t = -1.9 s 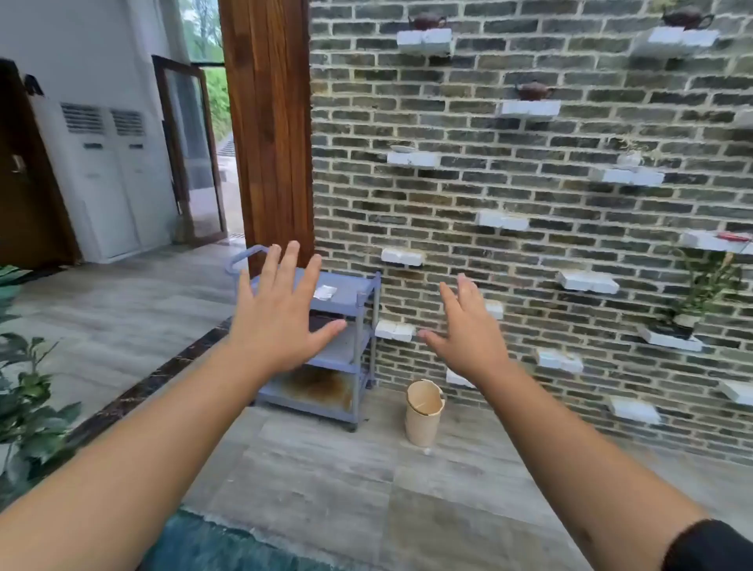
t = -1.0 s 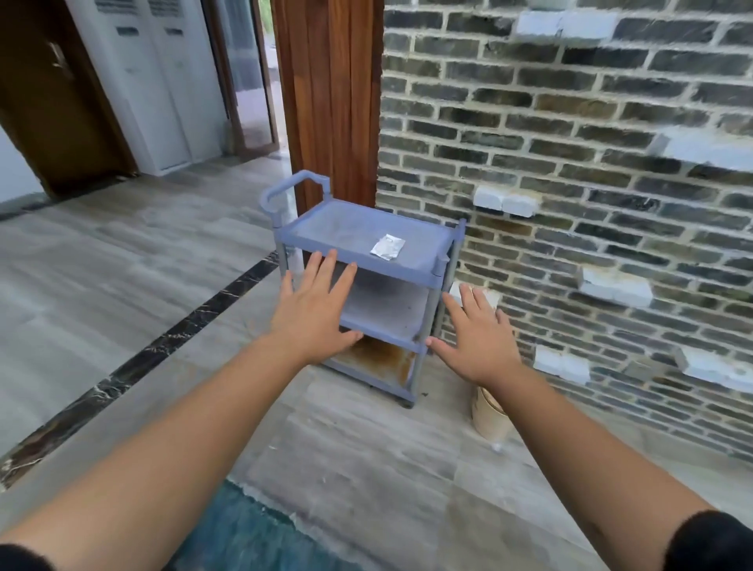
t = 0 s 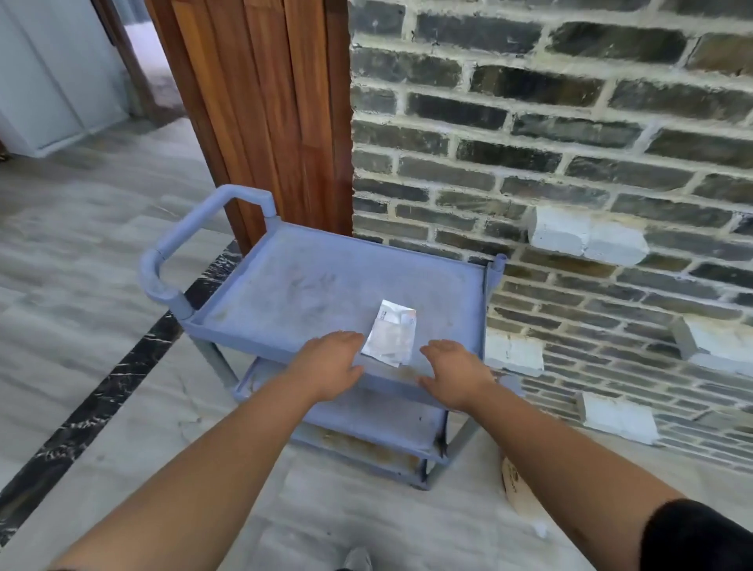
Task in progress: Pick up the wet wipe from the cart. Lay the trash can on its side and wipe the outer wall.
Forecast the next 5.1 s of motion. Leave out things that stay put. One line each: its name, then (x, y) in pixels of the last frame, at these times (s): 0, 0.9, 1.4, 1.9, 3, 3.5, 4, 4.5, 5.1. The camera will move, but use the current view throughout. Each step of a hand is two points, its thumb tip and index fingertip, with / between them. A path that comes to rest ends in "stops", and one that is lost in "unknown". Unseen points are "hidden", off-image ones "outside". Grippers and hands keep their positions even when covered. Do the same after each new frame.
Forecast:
white wet wipe: (389, 336) (396, 325) (410, 317) (571, 373) (660, 521) (619, 509) (611, 497) (552, 503) (540, 551)
beige plastic trash can: (516, 489) (516, 489) (516, 489) (516, 489) (516, 489) (541, 461) (534, 494) (520, 525) (518, 516)
left hand: (362, 364)/(360, 336) (384, 318)/(382, 319) (396, 301)/(396, 304) (562, 365)/(561, 349) (609, 523)/(592, 490) (572, 530)/(570, 512) (543, 476)/(549, 475) (531, 485)/(533, 487) (539, 482)/(532, 487)
right hand: (419, 377)/(424, 353) (412, 327)/(411, 326) (427, 312)/(427, 321) (583, 364)/(562, 360) (674, 522)/(661, 509) (627, 512)/(622, 503) (618, 496)/(614, 486) (553, 510)/(548, 494) outside/(535, 551)

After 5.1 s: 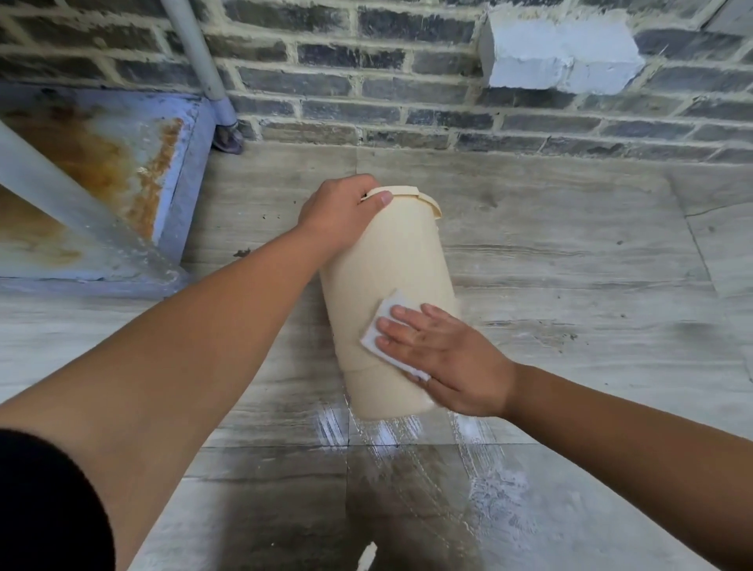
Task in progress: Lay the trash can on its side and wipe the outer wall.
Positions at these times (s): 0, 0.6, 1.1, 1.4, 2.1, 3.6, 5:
white wet wipe: (392, 334) (463, 194) (363, 327) (367, 391) (426, 255) (438, 257) (415, 286)
beige plastic trash can: (388, 300) (392, 305) (394, 304) (397, 306) (405, 326) (416, 331) (397, 336)
left hand: (386, 192)/(374, 209) (385, 196)/(378, 206) (394, 201)/(381, 214) (402, 199)/(392, 213) (415, 214)/(406, 214) (393, 228)/(393, 235) (388, 246)/(370, 248)
right hand: (414, 368)/(379, 336) (467, 212)/(456, 184) (372, 364)/(351, 348) (390, 436)/(360, 422) (432, 266)/(419, 238) (447, 278)/(434, 242) (420, 304)/(406, 279)

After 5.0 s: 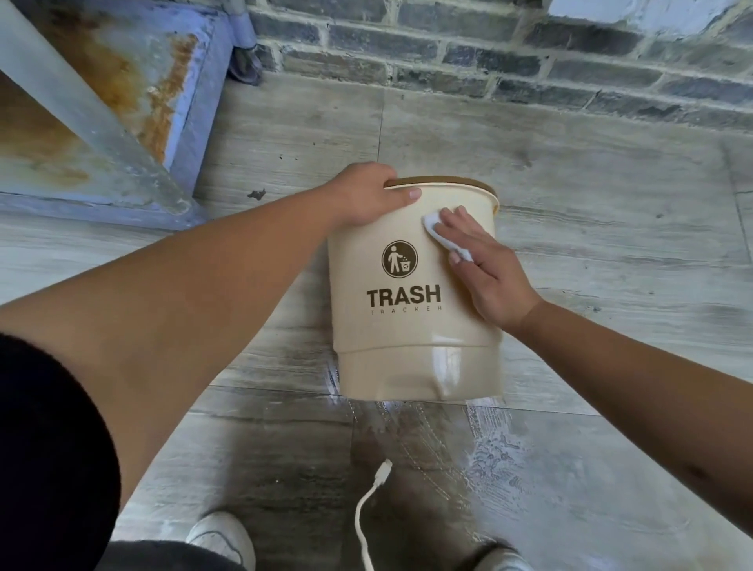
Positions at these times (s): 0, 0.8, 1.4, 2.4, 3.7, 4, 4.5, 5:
white wet wipe: (445, 235) (397, 361) (409, 249) (456, 238) (416, 180) (403, 165) (408, 226) (557, 91)
beige plastic trash can: (415, 292) (428, 287) (423, 295) (433, 306) (408, 243) (408, 236) (412, 214) (412, 207)
left hand: (418, 191)/(397, 193) (437, 188)/(419, 172) (384, 196)/(383, 207) (381, 269)/(407, 215) (356, 169)/(332, 153) (388, 184)/(374, 144) (385, 155)/(376, 132) (399, 172)/(389, 118)
right hand: (449, 255)/(435, 227) (405, 344)/(396, 367) (418, 269)/(404, 235) (451, 262)/(449, 231) (419, 182)/(410, 164) (406, 176)/(396, 149) (412, 272)/(392, 241) (554, 103)/(542, 75)

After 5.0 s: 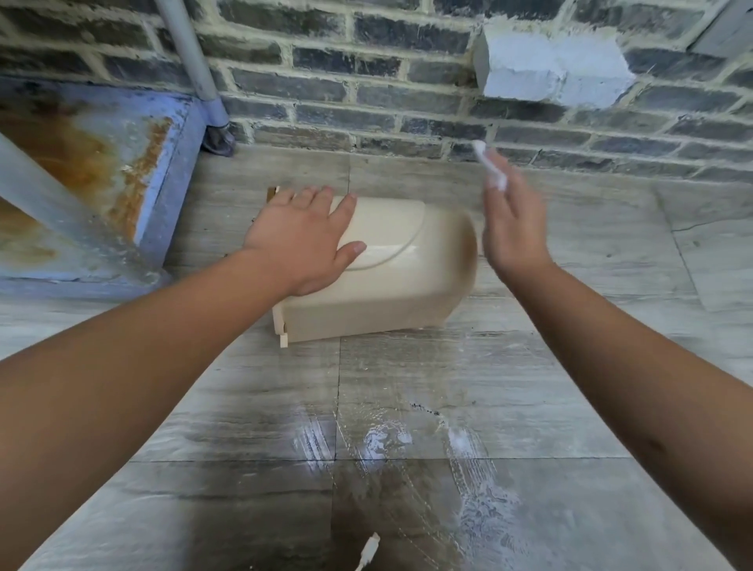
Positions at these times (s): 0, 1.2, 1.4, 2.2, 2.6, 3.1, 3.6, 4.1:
white wet wipe: (491, 166) (444, 204) (376, 226) (379, 356) (480, 279) (420, 293) (425, 360) (410, 446)
beige plastic trash can: (374, 268) (371, 277) (370, 278) (375, 287) (373, 401) (364, 376) (357, 358) (356, 360)
left hand: (358, 239)/(347, 190) (338, 278)/(317, 189) (344, 278)/(314, 193) (346, 233)/(327, 207) (387, 344)/(355, 277) (356, 430)/(355, 320) (336, 429)/(355, 311) (327, 439)/(352, 320)
right hand: (489, 177)/(476, 153) (442, 217)/(435, 190) (362, 231)/(365, 205) (395, 331)/(374, 327) (488, 274)/(466, 261) (423, 298)/(411, 284) (430, 396)/(408, 371) (423, 417)/(405, 434)

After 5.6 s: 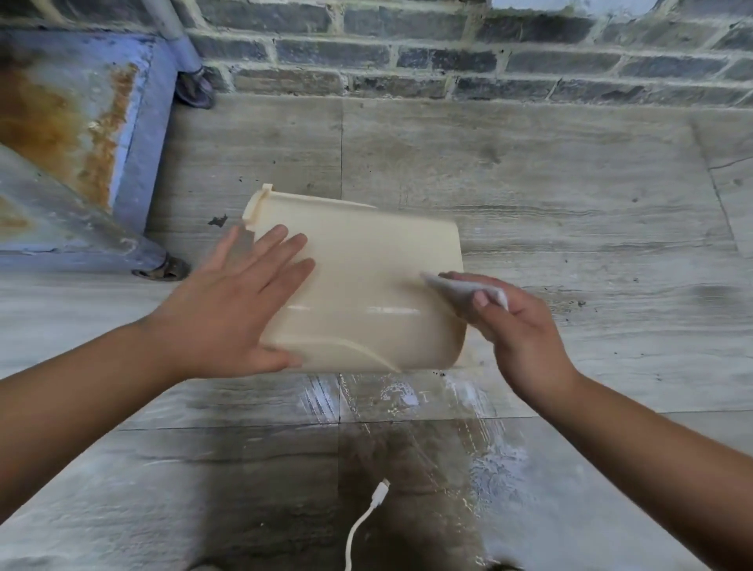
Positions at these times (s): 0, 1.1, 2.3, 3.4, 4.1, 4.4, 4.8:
white wet wipe: (466, 294) hidden (402, 218) (491, 230) (375, 221) (361, 346) (392, 270)
beige plastic trash can: (356, 285) (345, 266) (306, 292) (324, 253) (322, 242) (323, 238) (324, 235)
left hand: (302, 361)/(302, 261) (281, 345)/(281, 251) (326, 286)/(304, 205) (362, 211)/(350, 164) (324, 200)/(318, 152) (325, 196)/(320, 150) (325, 193)/(319, 148)
right hand: (470, 298)/(440, 285) (431, 414)/(400, 385) (399, 218)/(377, 227) (498, 223)/(471, 203) (388, 255)/(367, 216) (383, 365)/(355, 340) (417, 242)/(395, 255)

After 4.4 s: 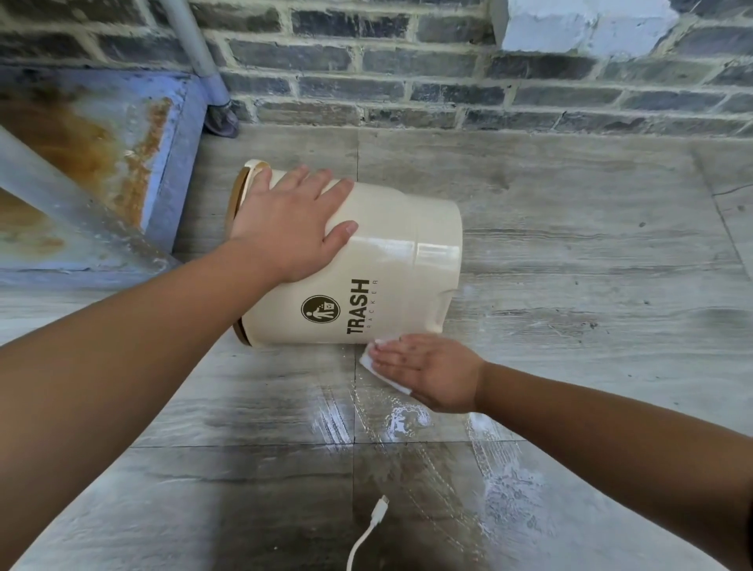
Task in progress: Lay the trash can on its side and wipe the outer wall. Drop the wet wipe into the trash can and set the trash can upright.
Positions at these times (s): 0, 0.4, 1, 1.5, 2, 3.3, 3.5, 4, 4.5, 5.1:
white wet wipe: (379, 365) (415, 290) (367, 361) (467, 273) (401, 335) (430, 295) (497, 264) (520, 214) (426, 272) (351, 301)
beige plastic trash can: (346, 259) (348, 256) (347, 254) (346, 249) (333, 241) (321, 213) (299, 196) (336, 252) (344, 319) (344, 319)
left hand: (350, 220)/(345, 177) (351, 218)/(344, 176) (345, 209)/(343, 171) (301, 215)/(260, 172) (286, 183)/(248, 169) (228, 169)/(231, 167) (281, 190)/(278, 145) (282, 352)/(351, 325) (307, 427)/(348, 349) (327, 294)/(324, 275)
right hand: (400, 384)/(373, 358) (439, 264)/(418, 276) (385, 378)/(358, 359) (482, 258)/(459, 265) (413, 357)/(391, 324) (435, 306)/(425, 284) (499, 267)/(488, 250) (524, 226)/(509, 187) (437, 272)/(397, 260) (382, 287)/(386, 276)

